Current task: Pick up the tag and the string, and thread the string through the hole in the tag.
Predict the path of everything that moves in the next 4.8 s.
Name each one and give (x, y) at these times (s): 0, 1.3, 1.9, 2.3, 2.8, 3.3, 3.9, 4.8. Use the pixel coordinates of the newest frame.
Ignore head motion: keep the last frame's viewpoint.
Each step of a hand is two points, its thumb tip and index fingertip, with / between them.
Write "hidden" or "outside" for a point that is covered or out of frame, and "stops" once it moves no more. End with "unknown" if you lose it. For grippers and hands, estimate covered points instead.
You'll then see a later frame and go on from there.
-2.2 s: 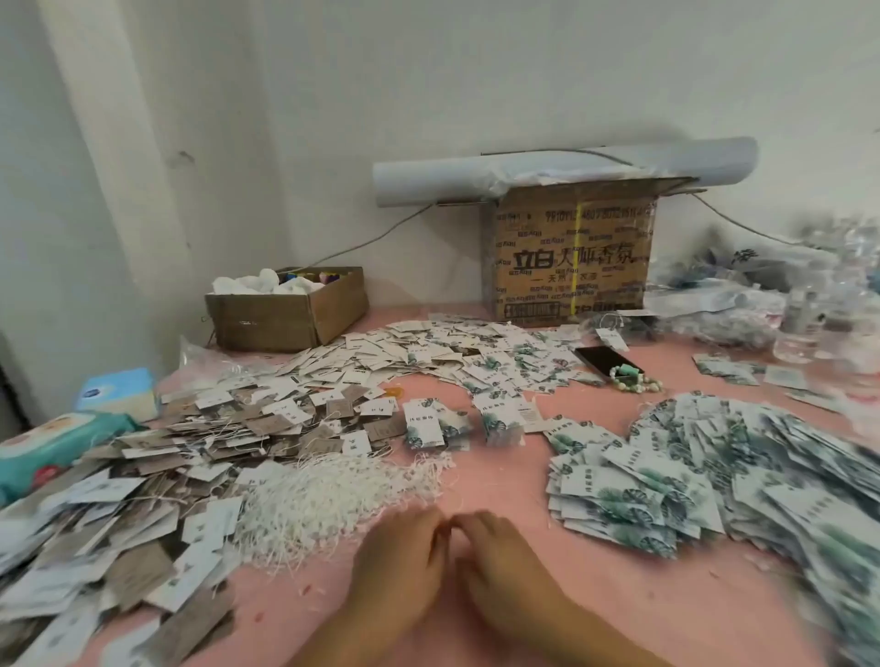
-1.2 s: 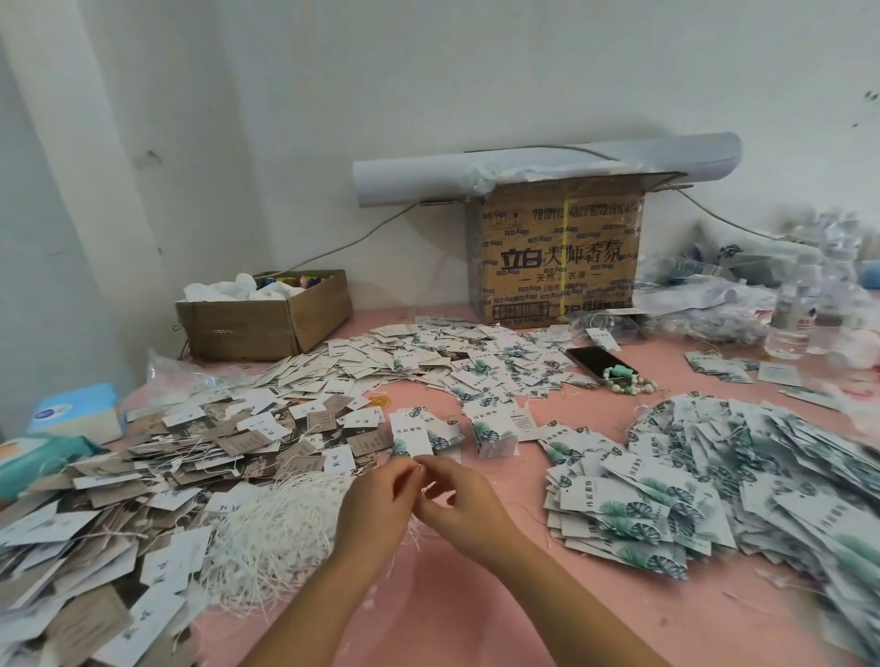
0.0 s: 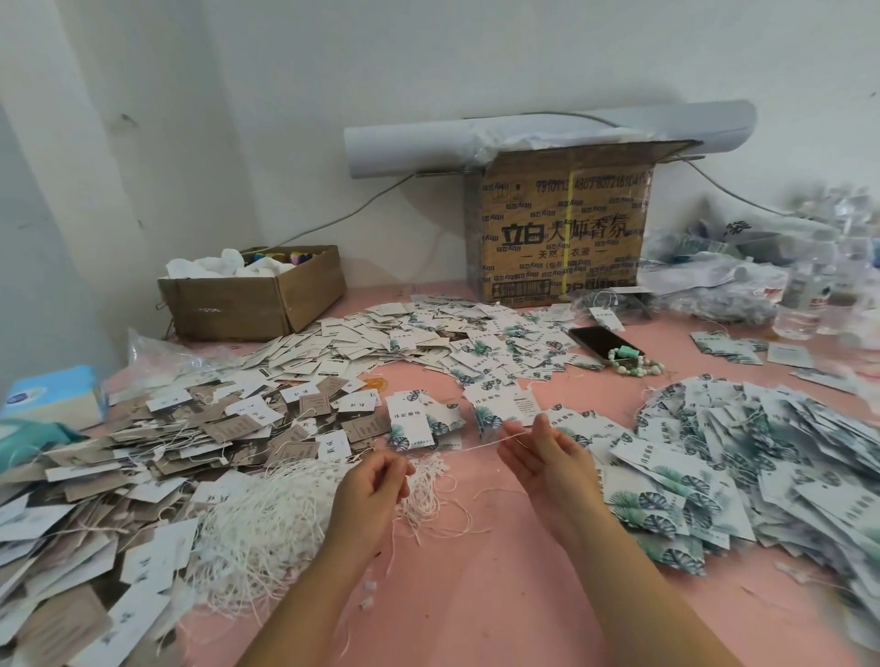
white leaf-print tag: (408, 421) (399, 413) (407, 410) (416, 420) (418, 467) (414, 495) stops
translucent leaf-print tag: (491, 406) (490, 399) (494, 398) (450, 403) (438, 460) (422, 489) stops
white tag string: (470, 447) (535, 507) (520, 500) (504, 490) hidden hidden (442, 468) (443, 455)
left hand: (402, 459)/(414, 472) (400, 406)/(382, 423) (407, 406)/(406, 425) (415, 418)/(420, 429) (424, 450)/(433, 450) (415, 463)/(413, 448) (411, 460)/(412, 444) (408, 459)/(415, 447)
right hand: (535, 414)/(523, 425) (487, 396)/(517, 394) (505, 379)/(520, 383) (458, 394)/(478, 413) (444, 456)/(456, 475) (469, 458)/(442, 450) (440, 451)/(442, 454) (450, 443)/(449, 444)

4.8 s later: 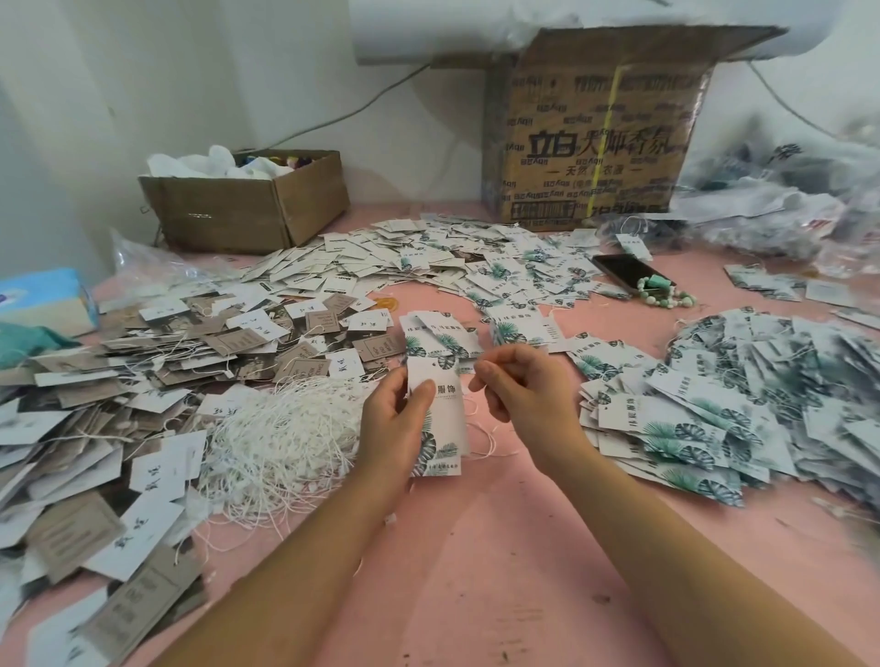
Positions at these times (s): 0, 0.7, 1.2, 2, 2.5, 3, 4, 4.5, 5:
white leaf-print tag: (433, 417) (442, 421) (448, 423) (453, 429) (457, 432) (463, 446) (444, 447) (474, 440) (481, 447)
translucent leaf-print tag: (439, 410) (449, 414) (453, 417) (459, 421) (462, 424) (467, 441) (448, 445) (480, 435) (487, 442)
white tag string: (470, 377) (467, 368) (465, 370) (463, 373) (464, 373) (456, 376) (438, 382) (465, 396) (507, 379)
left hand: (430, 380)/(440, 367) (449, 387)/(451, 366) (454, 390)/(464, 376) (457, 391)/(476, 379) (460, 391)/(479, 378) (447, 396)/(462, 382) (416, 378)/(428, 385) (425, 383)/(429, 380) (435, 393)/(438, 377)
right hand: (478, 365)/(478, 365) (475, 367)/(465, 361) (471, 360)/(470, 362) (467, 367)/(469, 365) (468, 368)/(469, 368) (456, 379)/(455, 380) (448, 382)/(453, 387) (479, 394)/(487, 397) (552, 356)/(547, 347)

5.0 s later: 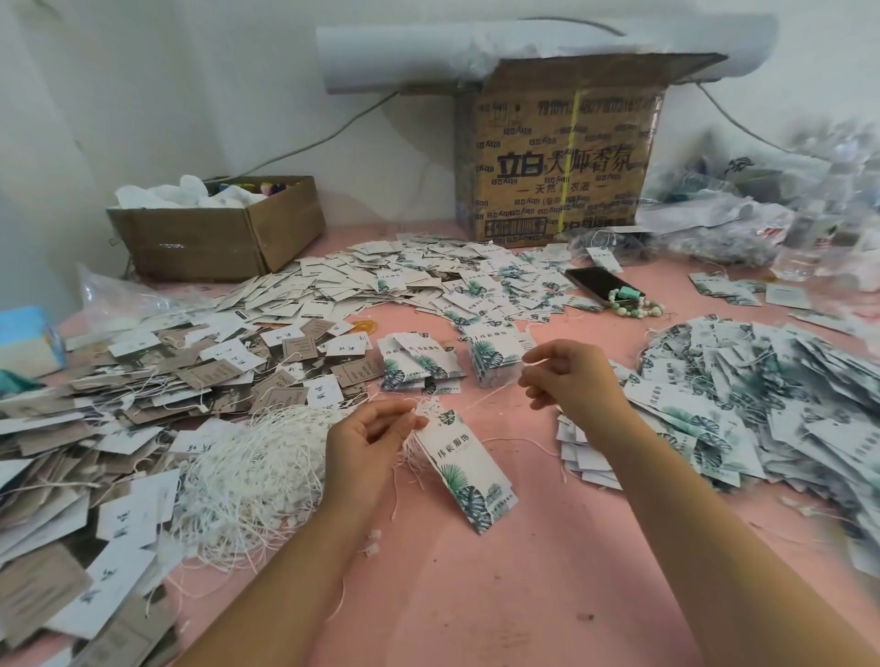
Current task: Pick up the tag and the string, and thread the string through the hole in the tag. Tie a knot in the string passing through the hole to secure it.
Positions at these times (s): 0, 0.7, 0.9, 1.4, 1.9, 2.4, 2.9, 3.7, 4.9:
white leaf-print tag: (462, 469) (459, 492) (459, 492) (460, 492) (459, 493) (462, 504) (480, 483) (441, 439) (526, 415)
translucent leaf-print tag: (467, 463) (463, 490) (463, 489) (464, 489) (463, 490) (465, 501) (484, 479) (447, 435) (529, 412)
white tag string: (484, 399) (435, 428) (435, 428) (435, 425) (435, 428) (428, 441) (457, 395) hidden hidden
left hand: (413, 417)/(415, 401) (440, 426)/(440, 433) (438, 423)/(440, 431) (430, 423)/(437, 423) (434, 424)/(438, 425) (434, 426)/(420, 420) (475, 457)/(454, 401) (429, 416)/(405, 386) (476, 472)/(469, 469)
right hand: (527, 373)/(522, 365) (435, 415)/(429, 417) (435, 415)/(426, 414) (434, 415)/(433, 411) (438, 418)/(430, 415) (427, 422)/(425, 423) (465, 364)/(461, 373) (455, 439)/(451, 442) (479, 490)/(475, 475)

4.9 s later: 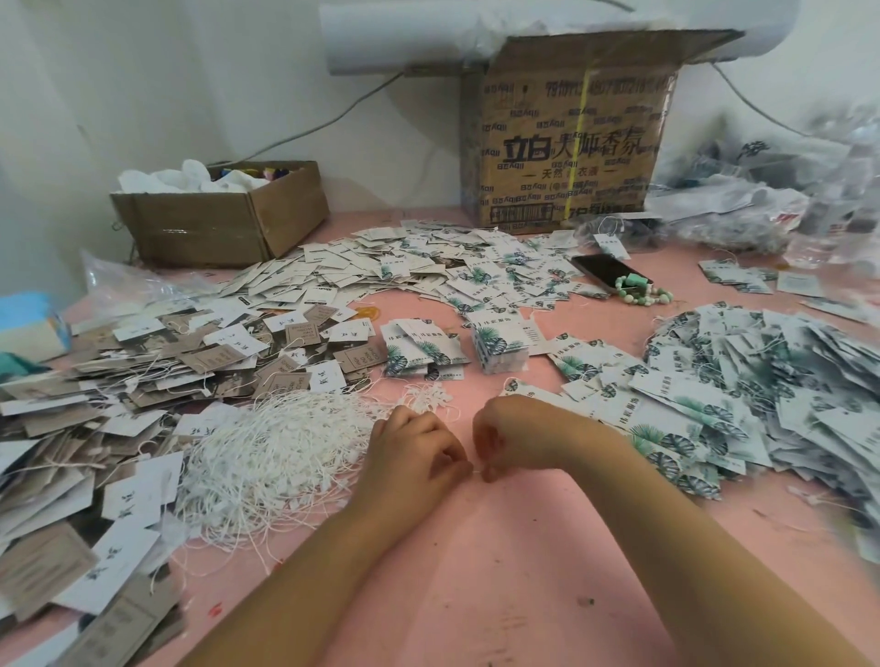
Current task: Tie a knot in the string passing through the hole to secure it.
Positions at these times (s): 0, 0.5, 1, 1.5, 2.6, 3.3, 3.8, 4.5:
white leaf-print tag: (421, 341) (421, 341) (421, 341) (421, 341) (416, 337) (412, 342) (390, 324) (417, 374)
translucent leaf-print tag: (498, 333) (498, 333) (498, 333) (498, 333) (502, 306) (491, 306) (446, 323) (429, 366)
white tag string: (476, 469) (466, 441) (471, 376) (487, 431) (491, 432) (491, 429) (480, 431) (456, 357)
left hand: (478, 458)/(470, 455) (465, 439)/(462, 435) (437, 404)/(448, 424) (415, 348)/(410, 335) (400, 343)/(386, 335) (400, 338)/(385, 359) (398, 339)/(382, 357) (400, 359)/(400, 356)
right hand: (481, 476)/(477, 460) (470, 412)/(465, 420) (520, 325)/(523, 324) (493, 312)/(505, 313) (510, 306)/(531, 318) (485, 311)/(511, 330) (444, 319)/(459, 352) (475, 354)/(451, 361)

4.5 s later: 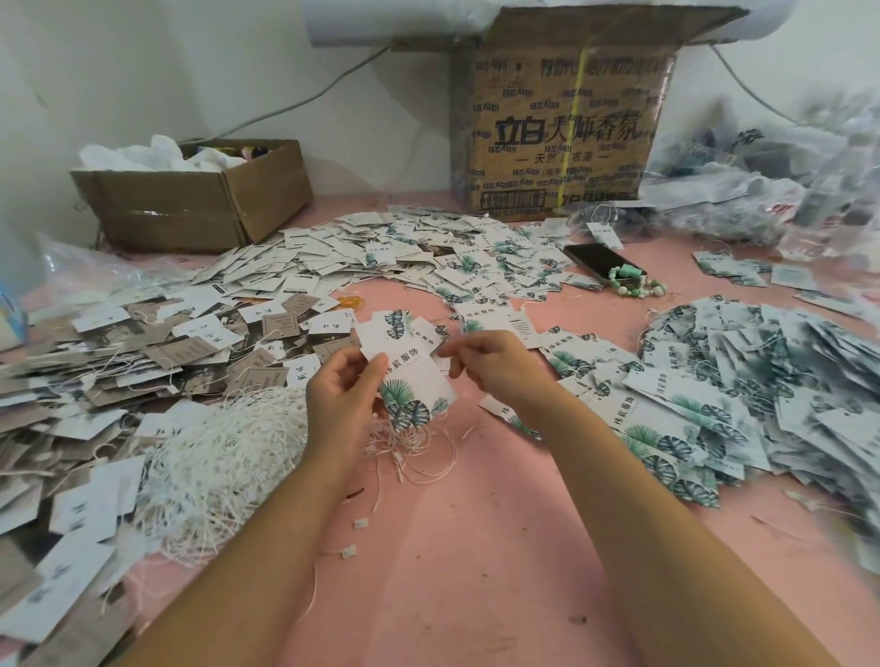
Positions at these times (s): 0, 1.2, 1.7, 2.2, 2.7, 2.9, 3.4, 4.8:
white leaf-print tag: (400, 373) (412, 401) (413, 403) (417, 408) (427, 407) (420, 421) (418, 428) (437, 443)
translucent leaf-print tag: (411, 367) (419, 394) (419, 396) (423, 399) (430, 405) (425, 415) (425, 421) (446, 433)
white tag string: (443, 352) (423, 346) (424, 348) (421, 352) (409, 370) (397, 356) (368, 356) (411, 367)
left hand: (382, 355)/(382, 351) (412, 364)/(409, 339) (413, 362)/(420, 341) (415, 361)/(425, 348) (405, 369)/(404, 365) (408, 375)/(405, 361) (359, 356)/(354, 358) (405, 361)/(411, 362)
right hand: (463, 350)/(438, 357) (426, 342)/(425, 346) (429, 347)/(425, 355) (426, 349)/(424, 355) (411, 360)/(405, 361) (400, 367)/(387, 340) (424, 373)/(404, 359) (412, 351)/(405, 352)

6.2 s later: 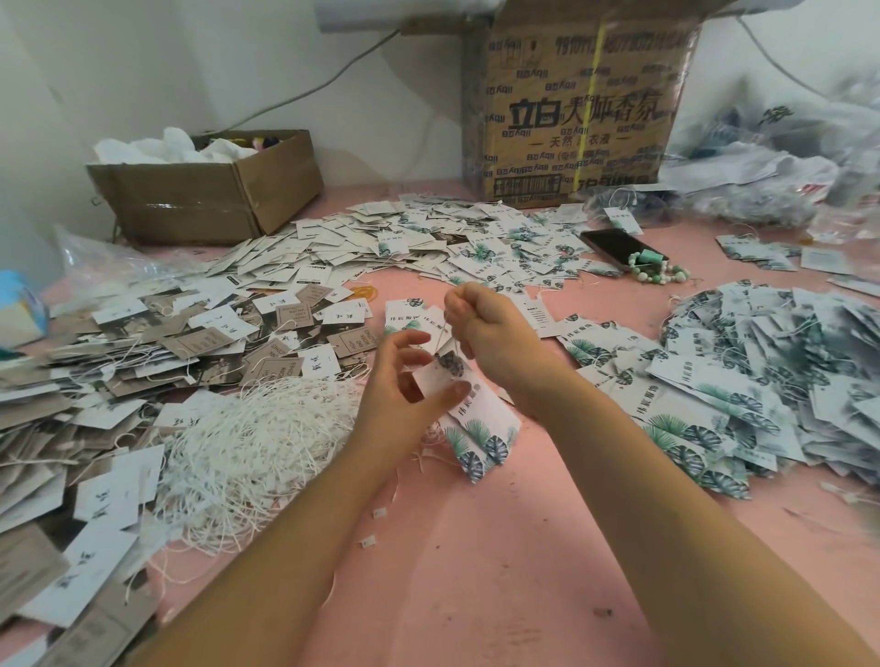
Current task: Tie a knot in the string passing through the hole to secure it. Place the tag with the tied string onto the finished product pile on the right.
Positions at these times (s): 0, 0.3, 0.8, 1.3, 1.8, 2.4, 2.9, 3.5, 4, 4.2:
white leaf-print tag: (463, 421) (454, 391) (439, 384) (552, 401) (549, 418) stops
translucent leaf-print tag: (476, 411) (469, 384) (454, 376) (560, 393) (554, 414) stops
white tag string: (450, 342) (467, 325) (455, 323) (542, 343) hidden hidden hidden hidden hidden hidden
white tag string: hidden (499, 469) (499, 469) (499, 469) (499, 469) (499, 465) (502, 457) (497, 438) (484, 433) (474, 431)
left hand: (467, 381)/(434, 339) (441, 371)/(421, 335) (428, 357)/(404, 327) (470, 405)/(479, 392) (486, 417)/(496, 405) (456, 420)/(475, 416) (466, 420)/(470, 410) (455, 388)/(460, 393) (440, 375)/(446, 377) (436, 370)/(440, 372)
right hand: (447, 297)/(447, 320) (484, 303)/(479, 317) (458, 324)/(444, 347) (558, 347)/(551, 351) (513, 369)/(504, 372) (467, 435)/(471, 421) (479, 407)/(473, 412) (471, 395)/(462, 389) (445, 379)/(455, 385) (444, 372)/(438, 350)

